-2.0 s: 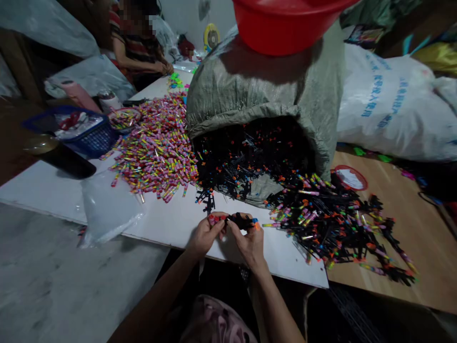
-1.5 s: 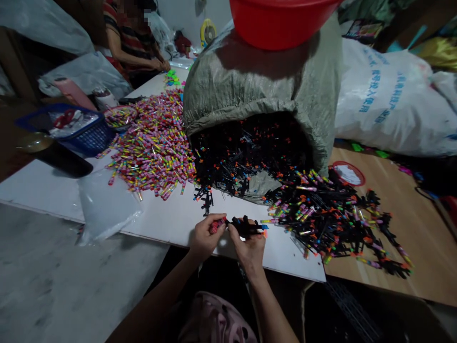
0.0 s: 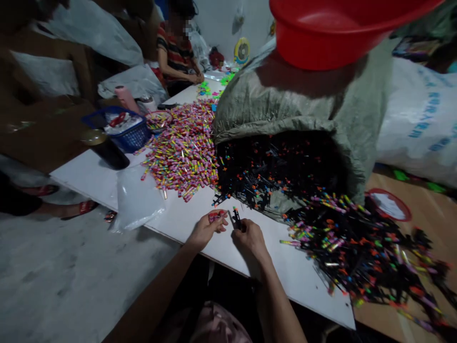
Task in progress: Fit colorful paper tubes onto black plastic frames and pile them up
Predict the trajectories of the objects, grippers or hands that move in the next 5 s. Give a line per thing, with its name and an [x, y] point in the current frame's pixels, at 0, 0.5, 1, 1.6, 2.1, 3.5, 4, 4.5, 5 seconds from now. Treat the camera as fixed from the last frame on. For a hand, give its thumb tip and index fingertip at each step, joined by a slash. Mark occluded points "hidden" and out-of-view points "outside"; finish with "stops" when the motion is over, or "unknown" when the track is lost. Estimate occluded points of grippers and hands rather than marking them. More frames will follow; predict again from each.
bunch of colorful paper tubes: [216, 216] [227, 227] [234, 236] [203, 210] hidden hidden hidden hidden hidden
bunch of colorful paper tubes: hidden hidden hidden hidden [196, 205] [233, 227] [237, 227] [226, 225] [227, 223]
bunch of black plastic frames: [237, 221] [268, 235] [270, 244] [318, 210] hidden hidden hidden hidden hidden
bunch of black plastic frames: hidden hidden hidden hidden [226, 200] [249, 214] [257, 217] [254, 225] [263, 232]
left hand: [225, 216]/[226, 213] [242, 228]/[243, 224] [245, 234]/[247, 230] [207, 210]/[212, 201] [194, 202]/[199, 200] [240, 231]/[236, 231] [247, 224]/[249, 220] [239, 228]/[232, 222] [238, 229]/[234, 216]
right hand: [240, 232]/[238, 230] [249, 231]/[249, 230] [254, 236]/[255, 237] [303, 216]/[298, 215] [223, 212]/[221, 212] [238, 219]/[237, 223] [262, 232]/[258, 231] [261, 232]/[255, 220] [245, 228]/[243, 229]

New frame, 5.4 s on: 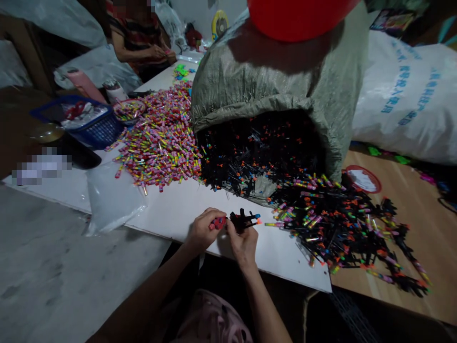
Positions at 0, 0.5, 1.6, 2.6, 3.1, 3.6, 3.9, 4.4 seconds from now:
bunch of colorful paper tubes: [217, 223] [226, 228] [220, 218] [226, 223] [218, 216] [219, 215] [221, 219] [226, 231]
bunch of black plastic frames: hidden hidden hidden hidden [258, 172] [248, 219] [252, 227] [255, 224]
left hand: [220, 224]/[226, 218] [230, 228]/[233, 220] [229, 220]/[229, 213] [230, 222]/[231, 216] [227, 214]/[228, 210] [226, 216]/[228, 210] [231, 221]/[232, 215] [230, 231]/[236, 224]
right hand: [229, 220]/[228, 220] [238, 217]/[239, 221] [234, 219]/[234, 220] [248, 212]/[251, 217] [257, 178]/[255, 172] [233, 217]/[233, 216] [237, 223]/[240, 224] [239, 224]/[239, 227]

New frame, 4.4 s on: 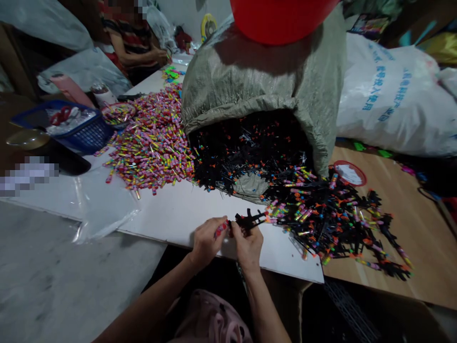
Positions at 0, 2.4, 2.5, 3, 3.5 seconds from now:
bunch of colorful paper tubes: [220, 230] [199, 207] [198, 207] [205, 217] [209, 218]
bunch of black plastic frames: hidden [238, 208] [233, 208] [236, 216] [239, 222]
left hand: [224, 229]/[229, 222] [207, 208]/[207, 199] [209, 212]/[208, 200] [217, 218]/[217, 213] [218, 218]/[218, 213]
right hand: [233, 222]/[233, 225] [220, 209]/[225, 210] [219, 212]/[223, 212] [222, 217]/[221, 218] [225, 220]/[226, 218]

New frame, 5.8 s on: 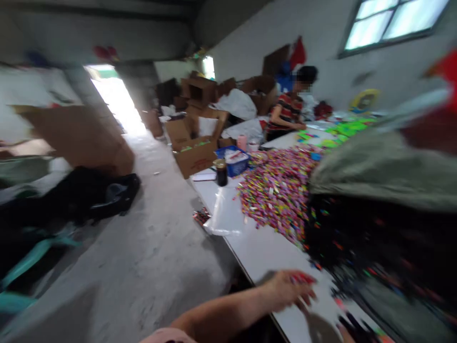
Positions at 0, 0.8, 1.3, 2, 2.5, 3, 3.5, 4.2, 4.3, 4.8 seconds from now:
bunch of colorful paper tubes: [300, 280] [321, 315] [305, 297] [316, 307] [326, 316] hidden hidden hidden hidden hidden
bunch of black plastic frames: hidden hidden hidden hidden hidden hidden [380, 287] [349, 310] [362, 331] outside
left hand: [320, 288]/[317, 286] [335, 327]/[338, 323] [324, 309]/[319, 299] unknown

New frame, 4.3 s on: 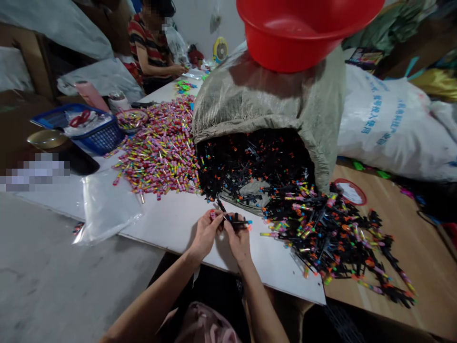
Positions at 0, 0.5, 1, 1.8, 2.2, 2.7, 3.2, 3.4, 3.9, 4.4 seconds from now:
bunch of colorful paper tubes: hidden hidden hidden hidden hidden hidden hidden hidden [185, 203] [221, 230]
bunch of black plastic frames: [234, 221] [243, 224] [246, 231] hidden hidden hidden hidden hidden hidden hidden
bunch of black plastic frames: hidden hidden hidden [249, 197] [250, 229] [245, 223] [239, 224] [237, 222] [242, 232] [235, 235]
left hand: [224, 211]/[221, 214] [224, 222]/[227, 218] [225, 228]/[228, 221] [204, 209]/[208, 202] [185, 184]/[190, 183] [187, 184]/[190, 184] [182, 206]/[189, 202] [186, 194]/[189, 192] [194, 206]/[192, 200] [231, 231]/[227, 217]
right hand: [226, 221]/[224, 218] [230, 223]/[231, 221] [233, 227]/[232, 230] [257, 199]/[250, 191] [245, 229]/[248, 233] [236, 227]/[235, 226] [233, 227]/[237, 233] [233, 226]/[235, 229] [237, 237]/[238, 236] [232, 240]/[233, 240]

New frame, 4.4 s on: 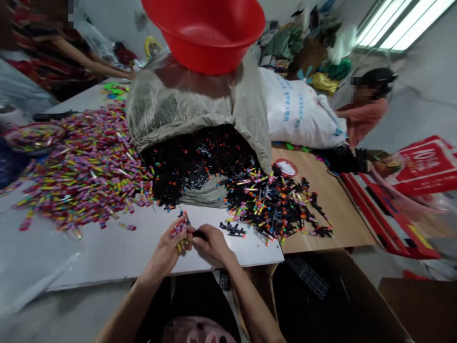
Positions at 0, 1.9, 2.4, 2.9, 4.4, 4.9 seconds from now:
bunch of colorful paper tubes: [181, 234] hidden hidden [170, 233] hidden hidden

